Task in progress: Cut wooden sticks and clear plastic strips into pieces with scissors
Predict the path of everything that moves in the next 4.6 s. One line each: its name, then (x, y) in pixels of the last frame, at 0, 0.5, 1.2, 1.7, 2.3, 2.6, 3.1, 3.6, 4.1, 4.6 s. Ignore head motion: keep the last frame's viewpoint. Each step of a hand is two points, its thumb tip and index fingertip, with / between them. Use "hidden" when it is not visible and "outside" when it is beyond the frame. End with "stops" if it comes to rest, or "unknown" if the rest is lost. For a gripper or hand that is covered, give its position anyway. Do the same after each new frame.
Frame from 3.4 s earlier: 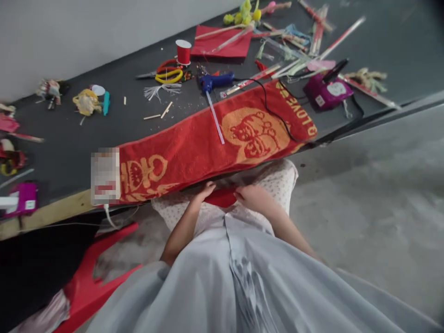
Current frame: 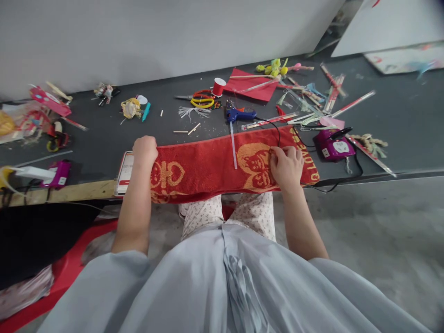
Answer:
right hand: (273, 156)/(272, 149) (272, 155)/(271, 148) (270, 155)/(269, 148) (272, 156)/(271, 148) (224, 130)/(226, 133) (214, 124)/(218, 131) (216, 123)/(221, 132) (215, 125)/(221, 133) (215, 126)/(224, 133) (218, 128)/(226, 135)

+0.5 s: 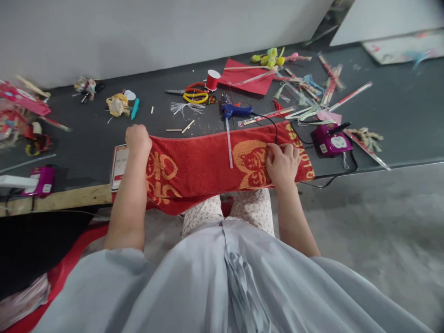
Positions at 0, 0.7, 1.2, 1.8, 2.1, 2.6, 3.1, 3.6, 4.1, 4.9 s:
right hand: (270, 153)/(269, 145) (268, 153)/(267, 145) (271, 154)/(269, 145) (220, 128)/(222, 131) (209, 121)/(214, 129) (212, 121)/(217, 130) (211, 123)/(217, 131) (210, 124)/(220, 131) (213, 126)/(222, 133) (214, 124)/(217, 133)

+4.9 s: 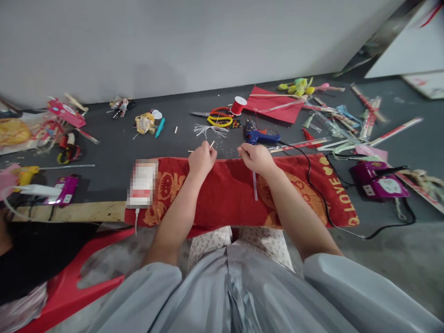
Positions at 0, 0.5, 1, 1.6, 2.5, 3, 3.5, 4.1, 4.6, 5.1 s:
blue hot glue gun: (257, 137) (257, 137) (257, 137) (256, 134) (259, 128) stops
red and clear plastic chopstick wrapper: (297, 145) (297, 145) (297, 145) (297, 145) (297, 145) (297, 145) (297, 145) (297, 145) (297, 145) (284, 146)
left hand: (211, 150)/(208, 150) (212, 149)/(211, 148) (212, 151)/(213, 148) (212, 152)/(214, 150) (213, 153)/(215, 151) stops
right hand: (239, 150)/(241, 158) (249, 149)/(243, 150) (282, 138)/(277, 129) (270, 140)/(267, 135) (276, 138)/(268, 129) (274, 138)/(266, 130) (273, 138)/(265, 129) (308, 132)/(303, 124) (302, 142)/(299, 138) (300, 141)/(307, 135)

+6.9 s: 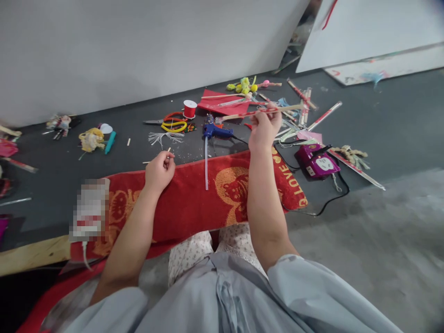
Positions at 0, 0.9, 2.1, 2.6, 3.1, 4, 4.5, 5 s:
red and clear plastic chopstick wrapper: (257, 113) (194, 150) (187, 153) (191, 157) (193, 156) (161, 141) (192, 145) (192, 145)
wooden chopstick: (264, 111) (201, 141) (196, 138) (200, 145) (219, 137) (245, 119) (232, 120) (193, 150)
wooden chopstick: (264, 112) (201, 142) (197, 139) (201, 146) (220, 138) (245, 120) (232, 121) (194, 150)
left hand: (172, 161)/(173, 158) (188, 166)/(187, 171) (185, 166)/(185, 171) (187, 168)/(186, 174) (185, 167)/(185, 173) (143, 145)/(148, 152) (155, 153)/(158, 147) (181, 161)/(183, 155)
right hand: (251, 115)/(252, 102) (200, 124)/(198, 133) (187, 138)/(188, 148) (211, 118)/(210, 126) (245, 112)/(239, 117) (278, 122)/(271, 120) (265, 118)/(259, 117) (211, 119)/(209, 124)

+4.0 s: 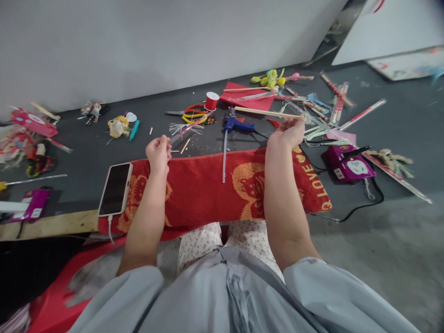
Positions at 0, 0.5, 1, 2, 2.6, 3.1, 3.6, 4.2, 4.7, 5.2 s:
red and clear plastic chopstick wrapper: (187, 128) (217, 133) (217, 133) (217, 133) (218, 134) (267, 86) (286, 131) stops
wooden chopstick: (268, 113) (255, 113) (214, 140) (203, 135) (199, 129) (200, 131) (202, 132) (203, 140) (195, 143) (189, 133)
wooden chopstick: (268, 114) (255, 114) (214, 141) (203, 136) (199, 130) (201, 132) (202, 133) (203, 141) (196, 144) (198, 146)
left hand: (165, 133)/(169, 140) (175, 142)/(178, 136) (201, 151)/(202, 145) (194, 148)/(195, 155) (190, 146)/(192, 153) (192, 147)/(194, 153) (193, 148)/(195, 154) (191, 150)/(191, 156) (186, 150)/(187, 156) (181, 146)/(184, 149)
right hand: (306, 117)/(298, 115) (292, 112)/(286, 110) (235, 110)/(233, 115) (267, 102)/(265, 120) (229, 153)/(234, 152) (247, 115)/(249, 121) (262, 112)/(261, 115) (240, 119)/(236, 120) (239, 123)/(235, 123) (232, 130)/(226, 130)

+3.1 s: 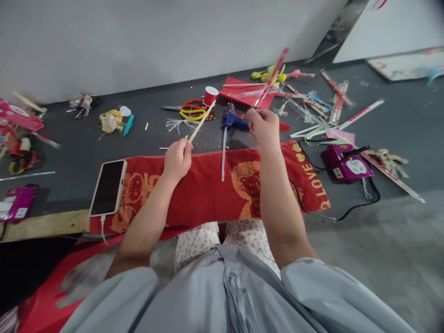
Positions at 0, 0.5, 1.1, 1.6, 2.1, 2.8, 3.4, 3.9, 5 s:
red and clear plastic chopstick wrapper: (272, 80) (288, 129) (288, 129) (288, 129) (288, 129) hidden hidden hidden hidden
wooden chopstick: (198, 128) (200, 129) (201, 137) (193, 140) (186, 129) (165, 112) (168, 113) (161, 111) (182, 117)
wooden chopstick: (199, 129) (201, 130) (201, 138) (194, 140) stops
scissors with yellow and red handles: (189, 110) (189, 110) (189, 110) (189, 110) (189, 110) (186, 112) (183, 99) (195, 91) (215, 134)
left hand: (190, 144)/(191, 150) (191, 145)/(193, 151) (189, 148)/(189, 153) (184, 147)/(185, 154) (178, 143)/(181, 146) (164, 135)/(174, 138) (168, 135)/(176, 138) (163, 135)/(172, 135) (173, 137)/(179, 141)
right hand: (248, 111)/(250, 118) (263, 108)/(261, 112) (241, 116)/(236, 117) (240, 120)/(235, 119) (231, 126)/(225, 127) (197, 114)/(197, 111) (192, 109)/(192, 93) (191, 98)/(194, 102) (208, 144)/(218, 138)

